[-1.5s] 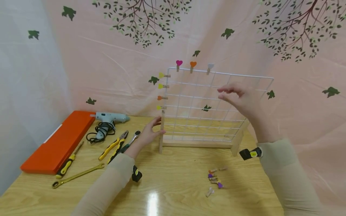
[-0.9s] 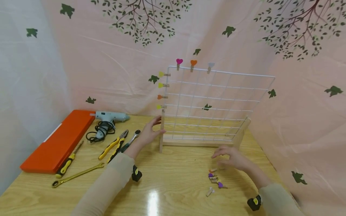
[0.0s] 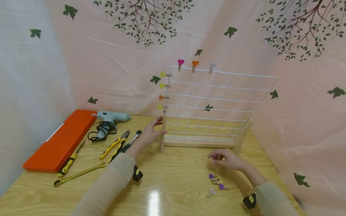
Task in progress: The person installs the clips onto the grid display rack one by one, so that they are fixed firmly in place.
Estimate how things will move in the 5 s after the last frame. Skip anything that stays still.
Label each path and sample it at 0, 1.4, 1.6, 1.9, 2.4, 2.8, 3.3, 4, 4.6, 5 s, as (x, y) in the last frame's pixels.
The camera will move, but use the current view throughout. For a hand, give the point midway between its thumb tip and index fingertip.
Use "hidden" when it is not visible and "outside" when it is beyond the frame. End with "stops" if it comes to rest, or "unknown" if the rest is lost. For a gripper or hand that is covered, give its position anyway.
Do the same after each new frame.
orange heart clothespin: (212, 160) (230, 69) stops
pale pink heart clothespin: (224, 169) (224, 169) (224, 169) (224, 169) (224, 169) (224, 169) (224, 169) (227, 166) (245, 114) (254, 75)
right hand: (211, 160) (232, 63) (230, 63) (229, 65) (237, 83) (233, 131) (227, 167) (227, 164) (244, 114) (258, 73)

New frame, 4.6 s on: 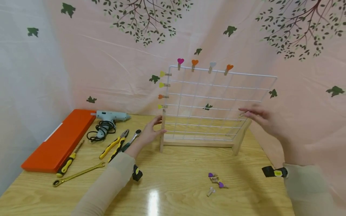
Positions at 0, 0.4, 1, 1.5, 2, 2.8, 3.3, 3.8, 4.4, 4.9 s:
pale pink heart clothespin: (245, 113) (254, 74) (247, 61) (244, 69) stops
purple heart clothespin: (212, 175) (212, 175) (212, 175) (212, 175) (212, 175) (212, 175) (210, 173) (215, 154) (262, 84) (259, 71)
right hand: (243, 113) (257, 72) (251, 58) (246, 65) (243, 68) (215, 146) (209, 173) (214, 154) (266, 81) (262, 65)

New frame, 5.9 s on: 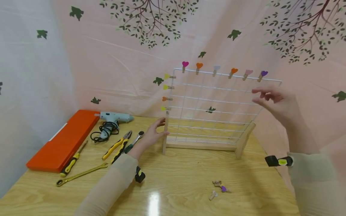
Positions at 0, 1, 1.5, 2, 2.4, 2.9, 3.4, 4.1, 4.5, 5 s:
yellow heart clothespin: (217, 182) (217, 182) (219, 176) (232, 143) (258, 109) (285, 73) (277, 76) stops
right hand: (255, 97) (219, 179) (220, 176) (236, 144) (264, 108) (291, 68) (281, 71) (277, 71) (277, 81) (240, 145)

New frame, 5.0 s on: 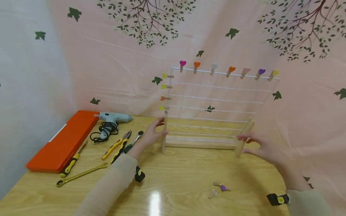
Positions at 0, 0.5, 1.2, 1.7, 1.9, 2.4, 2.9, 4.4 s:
purple heart clothespin: (224, 188) (224, 188) (224, 168) (236, 137) (241, 133) (253, 121) (272, 98) (274, 91)
right hand: (239, 144) (226, 185) (227, 169) (239, 136) (240, 129) (253, 122) (273, 98) (240, 122)

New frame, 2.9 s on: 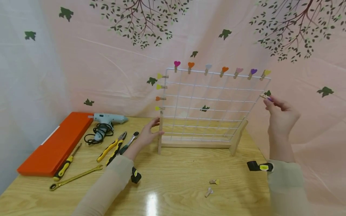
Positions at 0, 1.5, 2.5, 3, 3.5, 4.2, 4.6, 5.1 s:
purple heart clothespin: (267, 98) (268, 91) stops
yellow heart clothespin: (215, 182) (215, 182) (214, 180) (218, 164) (241, 131) (262, 104) (262, 100) (260, 100)
right hand: (268, 98) (237, 121) (214, 181) (217, 165) (243, 131) (266, 104) (265, 99) (265, 99)

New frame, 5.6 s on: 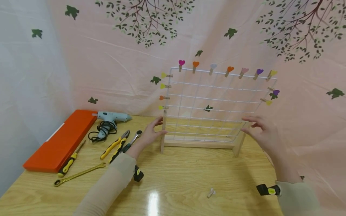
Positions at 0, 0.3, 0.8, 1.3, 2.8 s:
white heart clothespin: (211, 193) (211, 193) (211, 193) (211, 191) (255, 120)
right hand: (242, 124) (219, 155) (210, 186) (212, 191) (259, 121)

